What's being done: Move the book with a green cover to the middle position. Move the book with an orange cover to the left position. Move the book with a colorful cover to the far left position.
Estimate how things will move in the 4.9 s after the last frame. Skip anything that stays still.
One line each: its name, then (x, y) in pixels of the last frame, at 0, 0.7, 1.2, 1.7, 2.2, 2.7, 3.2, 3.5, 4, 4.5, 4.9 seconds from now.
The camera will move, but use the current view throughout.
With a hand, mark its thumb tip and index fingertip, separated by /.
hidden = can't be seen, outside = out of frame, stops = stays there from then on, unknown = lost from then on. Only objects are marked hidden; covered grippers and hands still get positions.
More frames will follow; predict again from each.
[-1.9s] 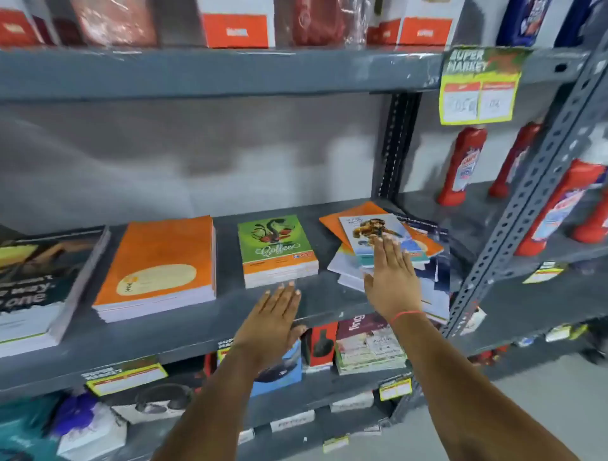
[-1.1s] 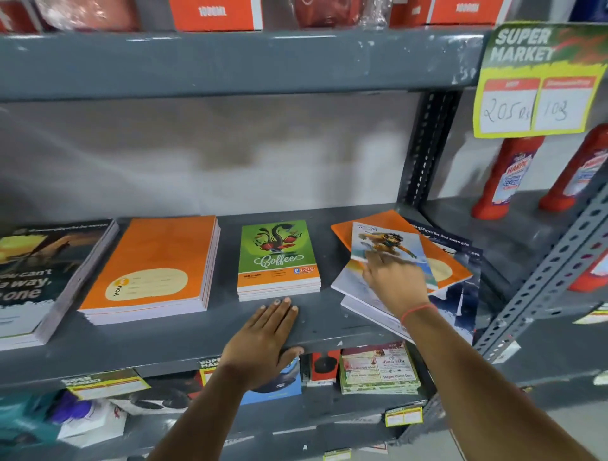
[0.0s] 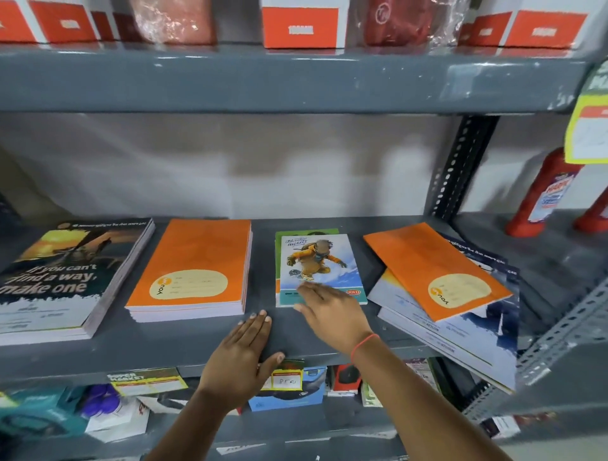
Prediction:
orange notebook: (434, 269) (436, 264) (432, 286) (420, 287) (435, 296) (431, 274) (220, 241) (188, 263) (194, 267) stops
colorful 'Present is a gift' notebook: (461, 325) (461, 325) (461, 325) (461, 325) (461, 325) (461, 325) (461, 325) (461, 325) (461, 325) (445, 288) (443, 291)
left hand: (282, 351)/(268, 307) (328, 349)/(298, 339) (332, 362)/(308, 310) (374, 348)/(354, 327) (388, 324)/(405, 327) (384, 303)/(396, 300) (163, 283)/(165, 276) (127, 302)/(135, 302) (180, 272)/(187, 261) (397, 297)/(396, 299) (391, 291)/(384, 290)
right hand: (301, 315)/(303, 298) (429, 297)/(433, 285) (404, 295)/(404, 296) (469, 306)/(471, 304) (472, 323)/(476, 313) (470, 301)/(471, 293) (250, 258)/(260, 247) (218, 278)/(222, 279) (276, 256)/(284, 244) (465, 305)/(480, 305) (496, 316)/(487, 316)

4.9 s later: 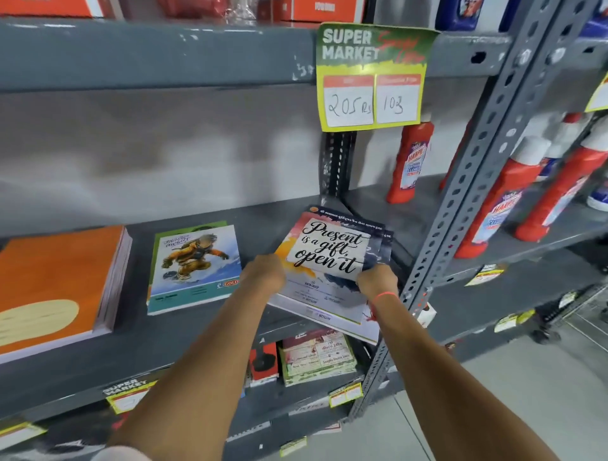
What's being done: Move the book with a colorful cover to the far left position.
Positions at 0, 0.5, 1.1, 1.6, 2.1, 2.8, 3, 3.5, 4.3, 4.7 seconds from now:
colorful 'Present is a gift' notebook: (328, 264) (327, 260) (208, 236) outside outside stops
colorful 'Present is a gift' notebook: (328, 318) (328, 318) (328, 318) (328, 318) (328, 318) (328, 318) (328, 318) (334, 271) (337, 270) (220, 241)
left hand: (274, 274)/(270, 274) (265, 256)/(266, 261) (120, 248)/(123, 242) outside outside outside (90, 297)/(109, 300) (284, 302)/(284, 311) (275, 273)/(275, 274) (151, 272)/(149, 265)
right hand: (367, 278)/(364, 280) (365, 277)/(364, 274) (257, 224)/(256, 230) outside outside (23, 278)/(41, 261) (190, 270)/(197, 260) (369, 306)/(383, 295) (379, 305)/(384, 304) unknown

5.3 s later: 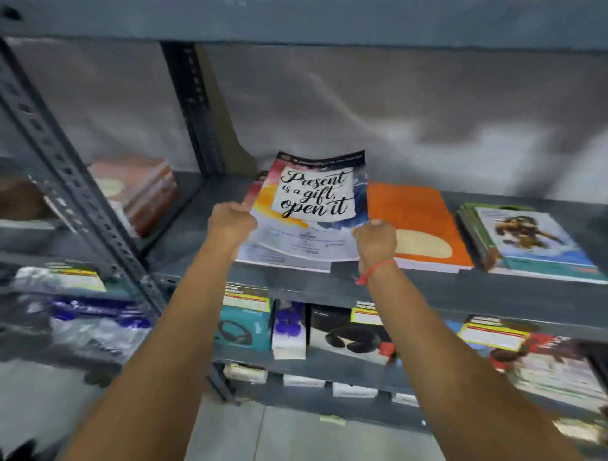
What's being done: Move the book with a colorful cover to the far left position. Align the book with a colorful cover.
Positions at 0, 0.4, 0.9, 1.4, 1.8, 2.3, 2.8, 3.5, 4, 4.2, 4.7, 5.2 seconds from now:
colorful 'Present is a gift' notebook: (310, 204) (284, 219) (283, 224) (283, 226) (284, 224) (283, 223) (282, 222) (285, 218) (284, 218) (283, 217) (283, 213) (284, 212)
left hand: (256, 224)/(258, 215) (227, 240)/(229, 228) (216, 215)/(223, 221) (223, 208)/(238, 214) (223, 211)/(236, 212) (226, 215)/(246, 218) (233, 269)/(233, 237) (232, 265)/(233, 239) (229, 262)/(231, 237) (229, 260)/(229, 233) (230, 252)/(228, 233) (228, 249)/(226, 233)
right hand: (361, 230)/(363, 231) (325, 243)/(323, 240) (328, 225)/(340, 223) (329, 219)/(310, 227) (329, 212)/(324, 216) (331, 220)/(316, 225) (319, 281)/(331, 245) (327, 277)/(335, 247) (326, 275)/(334, 245) (324, 270)/(334, 244) (321, 262)/(333, 242) (322, 261)/(333, 242)

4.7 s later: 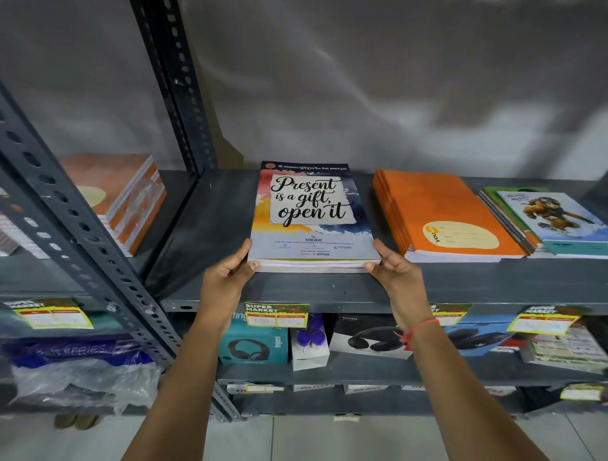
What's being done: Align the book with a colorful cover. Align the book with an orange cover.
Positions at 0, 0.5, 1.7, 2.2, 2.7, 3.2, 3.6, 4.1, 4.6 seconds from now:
left hand: (256, 264)/(248, 241) (255, 261)/(247, 242) (252, 260)/(246, 244) (252, 258)/(247, 242) (251, 258)/(246, 243) (252, 259)/(247, 244) (411, 251)/(397, 219) (425, 240)/(407, 232) (425, 252)/(409, 229)
right hand: (364, 266)/(370, 241) (365, 265)/(371, 242) (367, 262)/(370, 242) (367, 261)/(370, 243) (368, 261)/(371, 245) (370, 260)/(374, 245) (519, 253)/(518, 242) (515, 235)/(500, 227) (503, 254)/(503, 230)

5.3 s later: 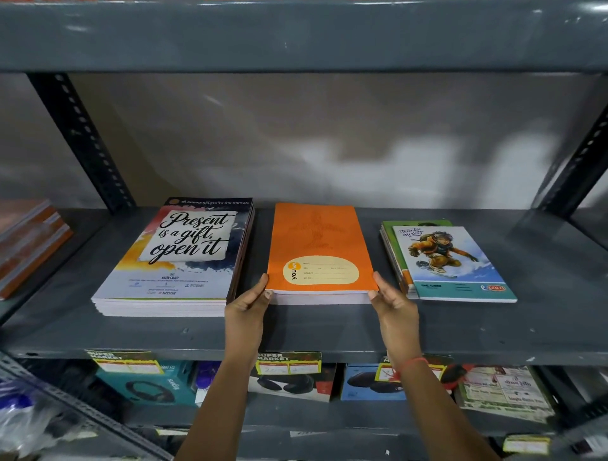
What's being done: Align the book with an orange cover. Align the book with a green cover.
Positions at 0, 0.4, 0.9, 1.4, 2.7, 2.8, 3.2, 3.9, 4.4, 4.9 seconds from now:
small notebook with snowboarding cartoon cover: (449, 261) (449, 261) (449, 261) (449, 261) (449, 261) (446, 262) (437, 261) (435, 256) stops
left hand: (271, 291)/(267, 274) (270, 290)/(266, 274) (270, 289)/(267, 277) (268, 290)/(267, 278) (417, 275)/(400, 261) (421, 277)/(405, 263) (427, 298)/(405, 270) (417, 294)/(404, 273) (412, 290)/(403, 275) (411, 288)/(402, 273)
right hand: (367, 291)/(371, 272) (368, 290)/(372, 272) (368, 291)/(373, 273) (369, 290)/(372, 273) (515, 269)/(501, 268) (500, 266)/(482, 264) (490, 301)/(487, 266) (491, 298)/(482, 276) (488, 293)/(483, 275) (489, 291)/(485, 274)

